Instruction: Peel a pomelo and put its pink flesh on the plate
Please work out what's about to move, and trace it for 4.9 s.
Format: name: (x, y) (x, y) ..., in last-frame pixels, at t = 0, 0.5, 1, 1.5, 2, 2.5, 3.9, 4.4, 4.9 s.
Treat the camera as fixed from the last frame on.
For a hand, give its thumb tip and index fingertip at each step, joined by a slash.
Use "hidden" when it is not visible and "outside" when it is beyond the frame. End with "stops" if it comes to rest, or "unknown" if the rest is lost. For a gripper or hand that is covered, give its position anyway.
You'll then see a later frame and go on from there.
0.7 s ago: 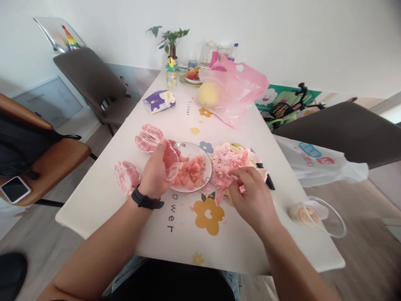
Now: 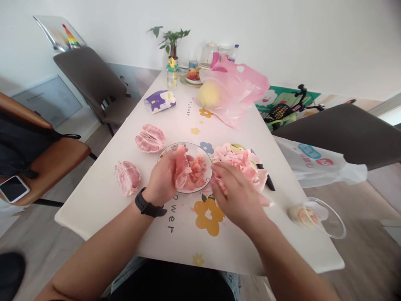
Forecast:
pink pomelo segment: (182, 171) (186, 168) (188, 174) (188, 178) (187, 179) (187, 178) (192, 168) (204, 164) (210, 163)
left hand: (183, 148)/(188, 151) (190, 152)/(189, 152) (188, 151)/(187, 154) (192, 155)/(189, 157) (189, 153)/(189, 158) (188, 151)/(184, 155) (180, 151)/(185, 157) (182, 153)/(186, 159) (187, 155)/(191, 164)
right hand: (213, 180)/(208, 166) (193, 177)/(181, 173) (196, 180)/(191, 182) (186, 187)/(189, 190) (193, 187)/(196, 191) (187, 189)/(194, 186) (207, 170)/(212, 175) (220, 158)/(224, 165) (230, 156)/(235, 164)

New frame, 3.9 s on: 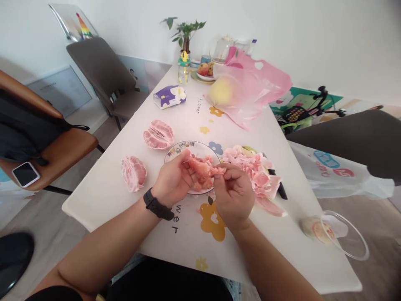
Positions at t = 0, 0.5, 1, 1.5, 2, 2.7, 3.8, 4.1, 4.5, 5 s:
pink pomelo segment: (200, 169) (213, 165) (219, 164) (236, 159) (219, 167) (200, 189) stops
small piece of pink pomelo flesh: hidden hidden hidden hidden hidden (192, 165) (231, 170) (234, 172) (233, 172) (216, 166)
left hand: (190, 151)/(195, 157) (192, 152)/(196, 160) (198, 155)/(201, 165) (185, 147)/(185, 155) (201, 156)/(198, 164) (194, 159)/(198, 156) (236, 165)/(232, 177) (238, 167)/(233, 178) (237, 165)/(233, 175) (219, 154)/(217, 163)
right hand: (219, 173)/(223, 179) (233, 161)/(236, 169) (244, 160)/(248, 169) (255, 157)/(258, 167) (245, 163)/(251, 172) (221, 198)/(214, 198) (235, 166)/(233, 166) (241, 166)/(241, 166) (241, 164)/(241, 163) (241, 158)/(238, 157)

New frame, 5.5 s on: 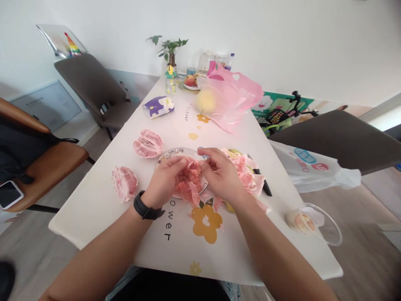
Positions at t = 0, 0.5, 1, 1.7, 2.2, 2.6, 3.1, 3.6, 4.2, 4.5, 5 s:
small piece of pink pomelo flesh: (191, 166) (191, 166) (189, 166) (184, 161) (188, 163) (189, 164) (190, 168) (181, 162) (178, 156) (183, 160) (185, 162)
left hand: (189, 159)/(193, 163) (187, 160)/(192, 165) (186, 159)/(192, 164) (184, 158)/(188, 158) (189, 160)/(188, 160) (192, 161)/(187, 164) (189, 161)/(186, 165) (183, 158)/(181, 161) (178, 154)/(176, 155) (182, 157)/(181, 158) (183, 156)/(181, 158)
right hand: (200, 162)/(194, 152) (196, 162)/(194, 159) (194, 166)/(196, 173) (234, 169)/(231, 172) (213, 163)/(208, 158) (193, 162)/(189, 167) (192, 159)/(196, 163) (203, 149)/(205, 153) (190, 150)/(189, 159) (187, 160)/(183, 160) (188, 161)/(186, 167)

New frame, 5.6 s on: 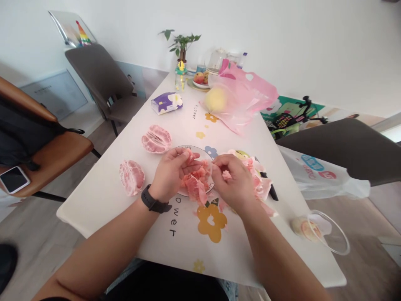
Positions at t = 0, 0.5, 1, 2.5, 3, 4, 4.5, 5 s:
small piece of pink pomelo flesh: (189, 155) (193, 157) (202, 162) (197, 161) (196, 158) (198, 161) (202, 169) (196, 160)
left hand: (192, 151)/(189, 155) (197, 155)/(193, 156) (204, 160)/(203, 160) (198, 156)/(195, 160) (197, 156)/(196, 157) (198, 158)/(195, 161) (206, 170)/(199, 171) (197, 162)/(199, 159)
right hand: (215, 166)/(215, 169) (241, 180)/(234, 183) (207, 167)/(202, 159) (213, 160)/(210, 159) (204, 161)/(195, 151) (202, 163)/(196, 163) (209, 168)/(203, 173) (209, 162)/(200, 154)

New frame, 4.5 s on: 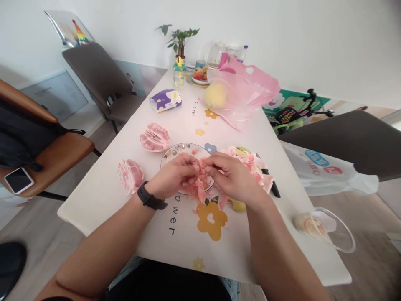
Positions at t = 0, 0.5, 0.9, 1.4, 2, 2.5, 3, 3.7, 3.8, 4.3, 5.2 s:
small piece of pink pomelo flesh: (200, 166) (194, 158) (195, 158) (197, 159) (199, 164) (199, 163) (199, 163) (198, 164) (198, 164) (197, 165) (194, 157)
left hand: (204, 168)/(196, 169) (194, 160)/(196, 156) (197, 159)/(197, 157) (199, 158)/(197, 156) (200, 161)/(195, 161) (202, 160)/(194, 162) (200, 163)/(191, 162) (199, 166)/(194, 168) (198, 166)/(194, 168) (198, 167)/(193, 169) (197, 155)/(196, 154)
right hand: (207, 165)/(200, 171) (208, 159)/(198, 152) (198, 162)/(197, 163) (198, 161)/(200, 166) (202, 164)/(203, 166) (204, 159)/(207, 163) (203, 157)/(205, 162) (201, 159)/(203, 162) (200, 160)/(203, 162) (200, 163)/(201, 164) (204, 158)/(200, 150)

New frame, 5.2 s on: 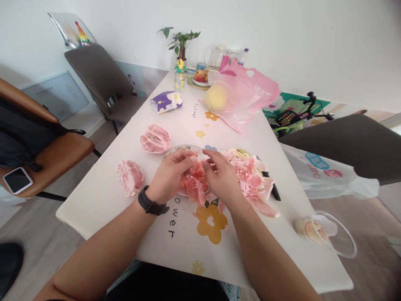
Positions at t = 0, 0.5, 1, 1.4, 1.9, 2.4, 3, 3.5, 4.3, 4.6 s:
small piece of pink pomelo flesh: (194, 159) (199, 164) (201, 164) (192, 161) hidden hidden hidden hidden hidden hidden
left hand: (197, 157)/(197, 156) (200, 163)/(201, 159) (202, 164)/(201, 165) (193, 158)/(196, 158) (188, 155)/(193, 151) (183, 155)/(186, 150) (189, 157)/(191, 155) (189, 158)/(190, 151) (186, 162)/(191, 157) (196, 166)/(200, 167)
right hand: (205, 161)/(200, 152) (203, 164)/(199, 165) (205, 166)/(204, 171) (208, 165)/(208, 168) (213, 162)/(206, 159) (227, 155)/(222, 153) (259, 159)/(254, 162) (193, 199)/(199, 182) (207, 195)/(205, 187) (209, 194)/(208, 186)

